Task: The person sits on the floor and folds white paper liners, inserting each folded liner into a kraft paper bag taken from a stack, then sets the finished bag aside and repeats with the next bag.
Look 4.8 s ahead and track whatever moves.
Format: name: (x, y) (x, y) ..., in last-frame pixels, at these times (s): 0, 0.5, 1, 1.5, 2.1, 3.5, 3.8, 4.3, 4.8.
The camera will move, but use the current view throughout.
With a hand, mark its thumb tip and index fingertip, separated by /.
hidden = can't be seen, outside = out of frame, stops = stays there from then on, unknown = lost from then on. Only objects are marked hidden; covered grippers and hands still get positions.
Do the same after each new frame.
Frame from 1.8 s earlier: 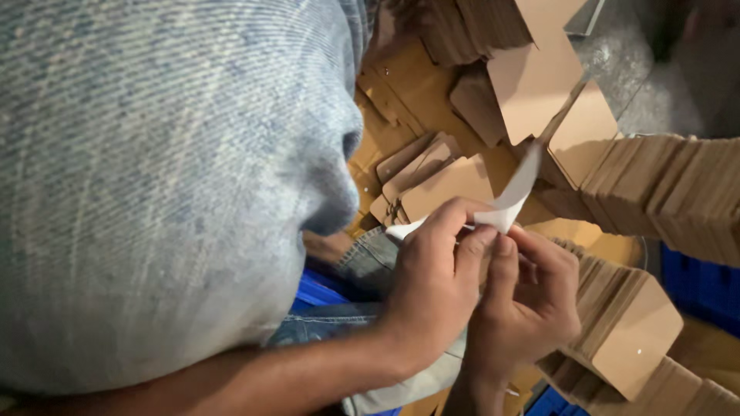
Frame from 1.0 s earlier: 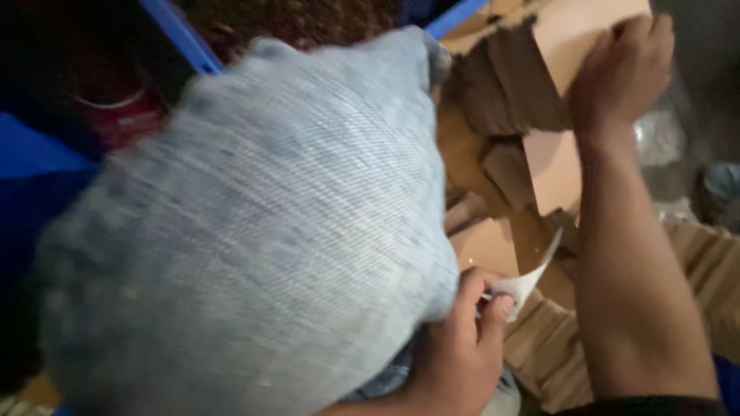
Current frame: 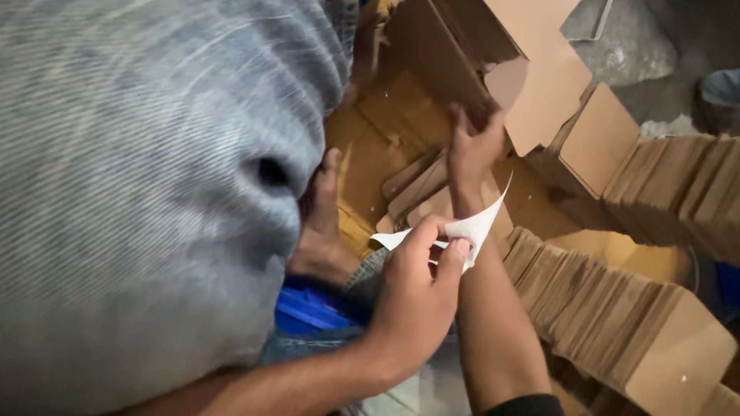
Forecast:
white sticker sheet: (472, 229) (514, 244) outside hidden (438, 187) (429, 169) (437, 167) (428, 166) (429, 156)
tan square board: (445, 58) (457, 179) (463, 209) stops
left hand: (464, 243)/(464, 238) (499, 261)/(497, 255) outside unknown
right hand: (453, 108)/(493, 90) (483, 237)/(472, 218) (456, 292)/(467, 273) (453, 317)/(475, 300) (378, 401)/(379, 353) outside/(507, 348) (470, 195)/(455, 185) (452, 119)/(457, 114) (468, 112)/(463, 111)

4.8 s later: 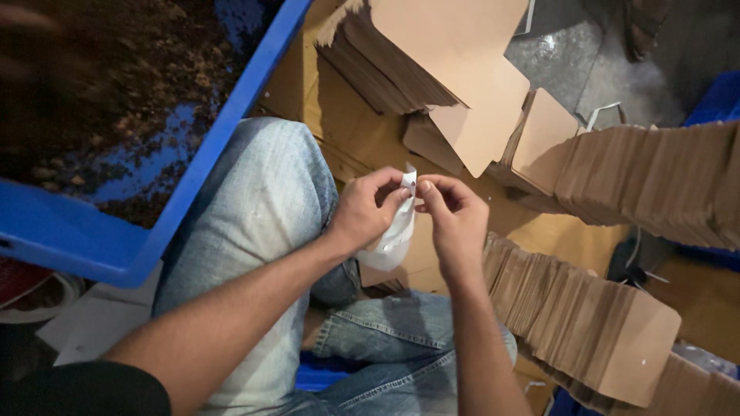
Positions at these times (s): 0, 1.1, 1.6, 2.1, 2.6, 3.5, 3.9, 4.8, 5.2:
white sticker sheet: (397, 231) (399, 228) (408, 228) (407, 217) (409, 211) (428, 188) (415, 215) (406, 230) (408, 228)
tan square board: (449, 35) (449, 35) (449, 35) (449, 35) (526, 126) (402, 234) stops
left hand: (407, 191)/(408, 183) (403, 178)/(404, 174) (405, 185)/(407, 173) (399, 179)/(399, 170) (397, 175)/(396, 174) (428, 214)/(421, 193) (416, 190)/(416, 184) (421, 199)/(421, 185) (419, 188)/(422, 183)
right hand: (426, 185)/(421, 180) (410, 180)/(415, 175) (419, 175)/(418, 171) outside (511, 180)/(507, 175) (417, 198)/(436, 183) (441, 195)/(452, 176) (428, 184)/(429, 178) (426, 186)/(431, 177)

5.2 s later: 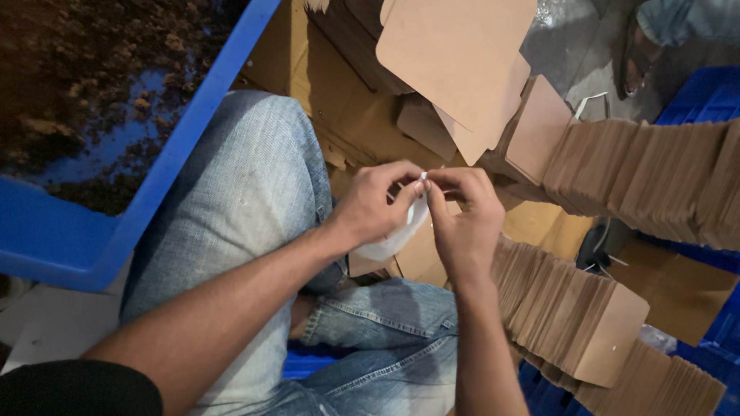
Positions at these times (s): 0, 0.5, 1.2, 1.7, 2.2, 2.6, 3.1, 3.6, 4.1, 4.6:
white sticker sheet: (407, 225) (404, 229) (404, 222) (394, 244) (393, 254) (391, 252) (388, 243) (397, 234) (391, 250) (386, 253)
tan square board: (457, 51) (457, 51) (457, 51) (457, 51) (457, 51) (457, 51) (457, 51) (541, 238) (460, 266) (460, 266)
left hand: (420, 183)/(422, 178) (423, 190)/(414, 184) (421, 187)/(421, 182) (422, 195)/(423, 194) (424, 213)/(420, 204) (424, 212)/(421, 207) (418, 198)/(417, 187) (414, 190)/(411, 186) (418, 212)/(413, 208) (421, 213)/(420, 208)
right hand: (428, 182)/(433, 172) (428, 189)/(432, 183) (433, 189)/(433, 180) (431, 195)/(433, 184) (431, 212)/(432, 199) (434, 202)/(432, 195) outside (514, 229)/(547, 201) (447, 228)/(454, 213) (435, 212)/(440, 203)

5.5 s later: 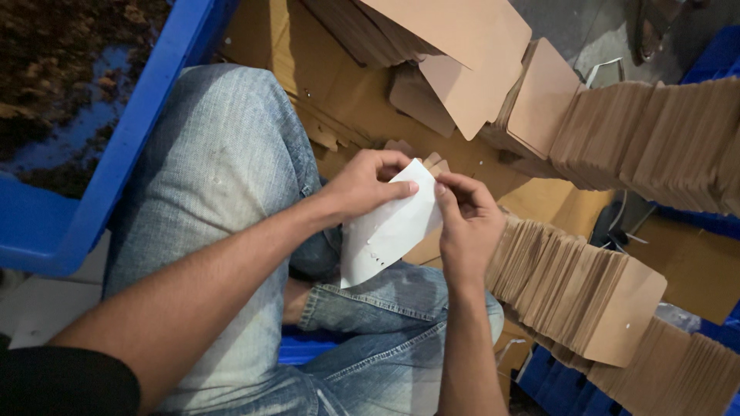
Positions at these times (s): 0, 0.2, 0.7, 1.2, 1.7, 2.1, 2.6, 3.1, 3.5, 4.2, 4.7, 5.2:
white sticker sheet: (390, 224) (384, 226) (385, 224) (381, 212) (380, 214) (387, 206) (389, 210) (382, 217) (391, 194) (387, 202) (389, 198) (382, 220)
tan square board: (437, 21) (437, 21) (437, 21) outside (436, 26) (575, 57) (436, 208) (436, 208) (436, 208) (436, 208) hidden hidden
tan square board: hidden hidden hidden hidden hidden (442, 7) (442, 7) (442, 7) (442, 7) outside (445, 199) (418, 214)
left hand: (413, 188)/(416, 180) (414, 188)/(418, 182) (413, 182)/(419, 175) (405, 169)/(407, 162) (399, 171)/(398, 160) (400, 169)/(401, 160) (401, 174)/(407, 167) (407, 175)/(409, 166) (404, 154)/(405, 152) (399, 160)/(402, 157) (397, 154)/(401, 151) (402, 172)/(409, 165)
right hand: (441, 185)/(444, 176) (431, 185)/(434, 177) (449, 161)/(446, 161) outside (442, 72)/outside (544, 85)/(590, 44) (444, 211)/(452, 198) (423, 171)/(424, 165) (468, 122)/(457, 129) (419, 61)/outside (418, 234)/(432, 209) (422, 170)/(428, 168)

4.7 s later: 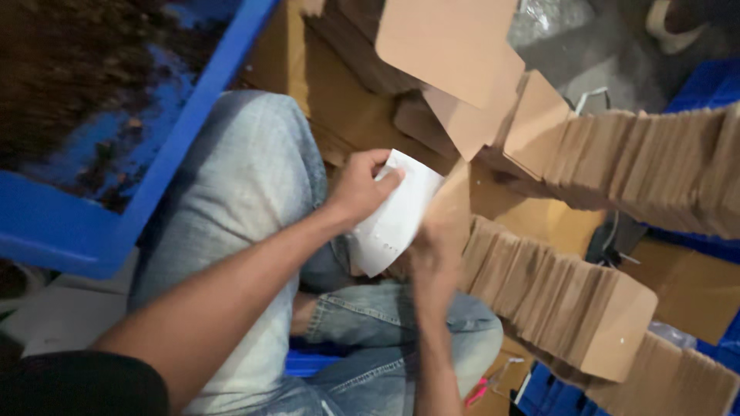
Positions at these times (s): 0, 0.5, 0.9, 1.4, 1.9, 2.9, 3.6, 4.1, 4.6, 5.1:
white sticker sheet: (393, 213) (387, 233) (389, 229) (386, 218) (393, 211) (402, 204) (398, 203) (392, 217) (389, 226) (399, 207)
tan square board: (446, 214) (426, 224) (426, 224) (426, 224) (426, 224) (426, 224) (426, 224) hidden hidden hidden
tan square board: (446, 37) (446, 37) (446, 37) (446, 37) (446, 37) (446, 37) (533, 79) (431, 222) stops
left hand: (402, 172)/(404, 169) (405, 188)/(412, 182) (415, 188)/(421, 180) (412, 172)/(418, 167) (417, 173)/(426, 173) (407, 166)/(415, 163) (395, 157)/(400, 158) (402, 162)/(405, 173) (417, 182)/(419, 179) (409, 168)/(413, 165)
right hand: (420, 247)/(433, 223) (425, 187)/(431, 184) (436, 184)/(433, 185) (427, 172)/(433, 169) (427, 174)/(434, 171) outside/(479, 9) (519, 138)/(534, 120) (451, 222)/(460, 205) (424, 182)/(429, 177) (465, 126)/(464, 126)

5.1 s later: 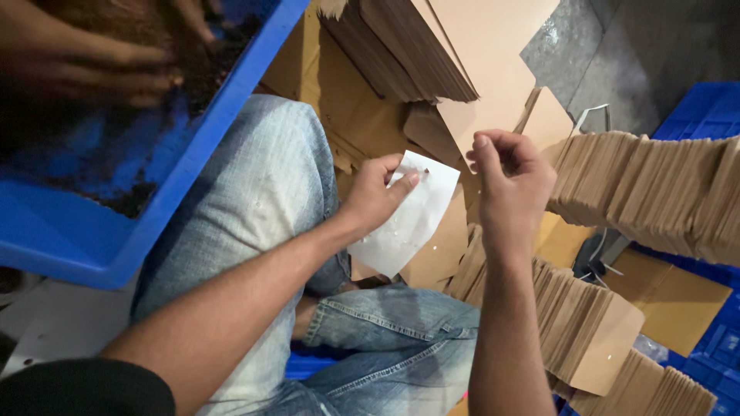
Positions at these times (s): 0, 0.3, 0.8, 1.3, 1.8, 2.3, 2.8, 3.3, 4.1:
white sticker sheet: (406, 216) (397, 222) (393, 226) (395, 222) (403, 219) (403, 222) (402, 215) (392, 232) (394, 225)
tan square board: (491, 32) (491, 32) (491, 32) (491, 32) (473, 4) (468, 2) (449, 221) (432, 261) (432, 261)
left hand: (418, 178)/(422, 175) (419, 178)/(421, 172) (420, 174)/(421, 179) (417, 171)/(419, 176) (417, 173)/(415, 179) (418, 178)/(414, 183) (406, 167)/(401, 174) (418, 184)/(418, 182) (423, 178)/(419, 172)
right hand: (480, 143)/(479, 142) (429, 177)/(435, 172) (426, 184)/(433, 183) (428, 176)/(437, 178) outside (442, 75)/(484, 11) (433, 261)/(456, 239) (424, 195)/(431, 190) (429, 184)/(433, 181)

